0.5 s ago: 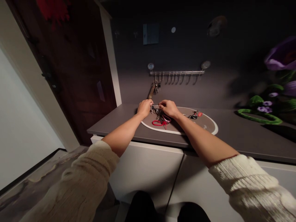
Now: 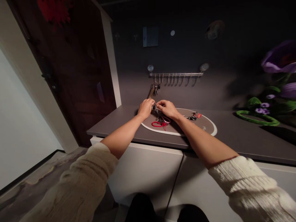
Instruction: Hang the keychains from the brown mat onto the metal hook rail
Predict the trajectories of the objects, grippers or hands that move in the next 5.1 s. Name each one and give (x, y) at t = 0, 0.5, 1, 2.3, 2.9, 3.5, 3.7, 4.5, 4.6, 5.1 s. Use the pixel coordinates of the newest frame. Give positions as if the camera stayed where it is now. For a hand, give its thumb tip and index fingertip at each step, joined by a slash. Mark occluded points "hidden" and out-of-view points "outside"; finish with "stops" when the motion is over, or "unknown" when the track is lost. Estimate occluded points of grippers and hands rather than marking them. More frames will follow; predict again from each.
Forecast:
small dark key bunch: (154, 109) (155, 109) (157, 108) (163, 84) (163, 87) stops
left hand: (153, 103)/(155, 104) (154, 103)/(156, 103) (154, 103)/(155, 103) (155, 105)/(156, 108) (154, 105)/(155, 108) stops
right hand: (157, 105)/(156, 106) (157, 104)/(157, 106) (160, 103)/(160, 105) (165, 82)/(165, 81) (165, 84)/(165, 84) (165, 89)/(165, 88) (165, 93)/(164, 92) (168, 107)/(166, 107) stops

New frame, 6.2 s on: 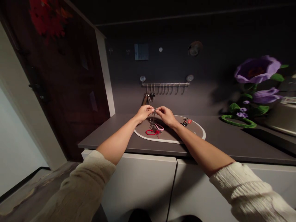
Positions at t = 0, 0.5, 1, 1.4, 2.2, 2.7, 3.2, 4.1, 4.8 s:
small silver key ring: (154, 113) (158, 109) (160, 96) stops
left hand: (155, 110)/(154, 110) (152, 109)/(153, 110) (151, 113)/(153, 115) (151, 114)/(152, 115) (151, 113)/(152, 115) (150, 114)/(152, 115) (150, 116)/(152, 116) (153, 131)/(150, 130) (152, 126)/(149, 126)
right hand: (156, 111)/(156, 111) (159, 106)/(160, 108) (161, 90)/(162, 92) (161, 89)/(161, 90) (160, 92)/(160, 93) (159, 96)/(160, 96) (162, 103)/(163, 102) (161, 123)/(161, 123) (161, 122)/(159, 124)

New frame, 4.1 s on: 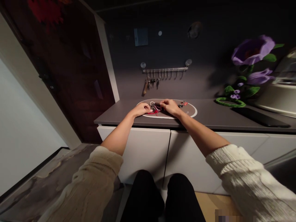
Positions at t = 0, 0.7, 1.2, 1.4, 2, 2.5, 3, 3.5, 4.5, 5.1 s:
red cord keychain: (153, 112) (153, 111) (153, 107) (153, 105) (157, 105) (158, 105) (158, 107) (160, 103) (164, 81) (163, 82)
left hand: (153, 111)/(150, 111) (152, 107)/(150, 107) (151, 102)/(150, 99) (153, 101)/(152, 97) (155, 102)/(154, 95) (154, 100)/(152, 95) (155, 99)/(151, 94) (156, 95)/(153, 94) (154, 95)/(155, 98) (153, 95)/(153, 98)
right hand: (160, 104)/(160, 105) (160, 104)/(159, 106) (158, 103)/(158, 104) (156, 101)/(155, 100) (156, 101)/(156, 101) (157, 100)/(158, 99) (155, 102)/(153, 104) (159, 98)/(158, 99) (163, 75)/(164, 77) (163, 77)/(163, 77)

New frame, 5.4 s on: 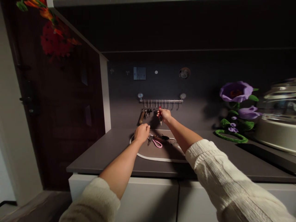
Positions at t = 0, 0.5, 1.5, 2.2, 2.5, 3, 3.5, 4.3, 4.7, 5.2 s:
pink loop keychain: (156, 142) (156, 142) (156, 145) (156, 143) (155, 141) (154, 141) (155, 142) (152, 140) (153, 140) (156, 135)
left hand: (149, 126)/(149, 129) (149, 128)/(149, 130) (149, 135)/(148, 137) (151, 128)/(149, 130) (149, 125)/(149, 126) (151, 123)/(151, 125) (153, 123)/(152, 125) (153, 123)/(152, 125) (154, 123)/(153, 124) (149, 122)/(150, 126)
right hand: (159, 109)/(159, 109) (159, 114)/(158, 113) (158, 133)/(156, 132) (156, 132)/(154, 132) (156, 132)/(153, 131) (155, 129)/(153, 125) (154, 130)/(153, 127) (154, 129)/(154, 129) (155, 127)/(155, 128) (160, 122)/(160, 124)

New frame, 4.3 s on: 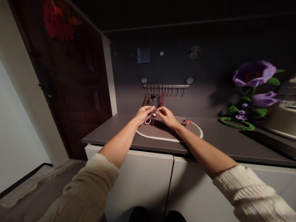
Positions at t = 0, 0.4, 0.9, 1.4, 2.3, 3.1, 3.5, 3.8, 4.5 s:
pink loop keychain: (150, 118) (152, 119) (156, 115) (161, 110) (163, 98) (163, 99) stops
left hand: (156, 107)/(155, 109) (156, 107)/(156, 109) (152, 107)/(153, 111) (154, 111)/(153, 116) stops
right hand: (156, 112)/(156, 113) (157, 110)/(157, 112) (162, 107)/(163, 109) (167, 101)/(168, 103) (169, 92)/(170, 92) (169, 93)/(170, 94) (170, 94)/(169, 95) unknown

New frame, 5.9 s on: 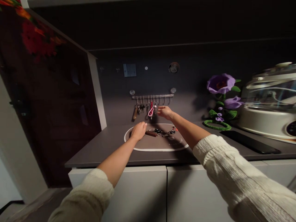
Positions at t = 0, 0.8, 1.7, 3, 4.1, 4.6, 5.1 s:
left hand: (146, 124)/(145, 127) (147, 125)/(146, 129) (148, 126)/(147, 129) (157, 130)/(154, 132) (149, 121)/(150, 123) (150, 122)/(151, 124) (151, 123)/(151, 124)
right hand: (158, 110)/(157, 108) (158, 128)/(159, 129) (159, 130)/(159, 131) (160, 118)/(160, 122) (157, 125)/(157, 128) (154, 125)/(155, 125) (156, 124)/(157, 124)

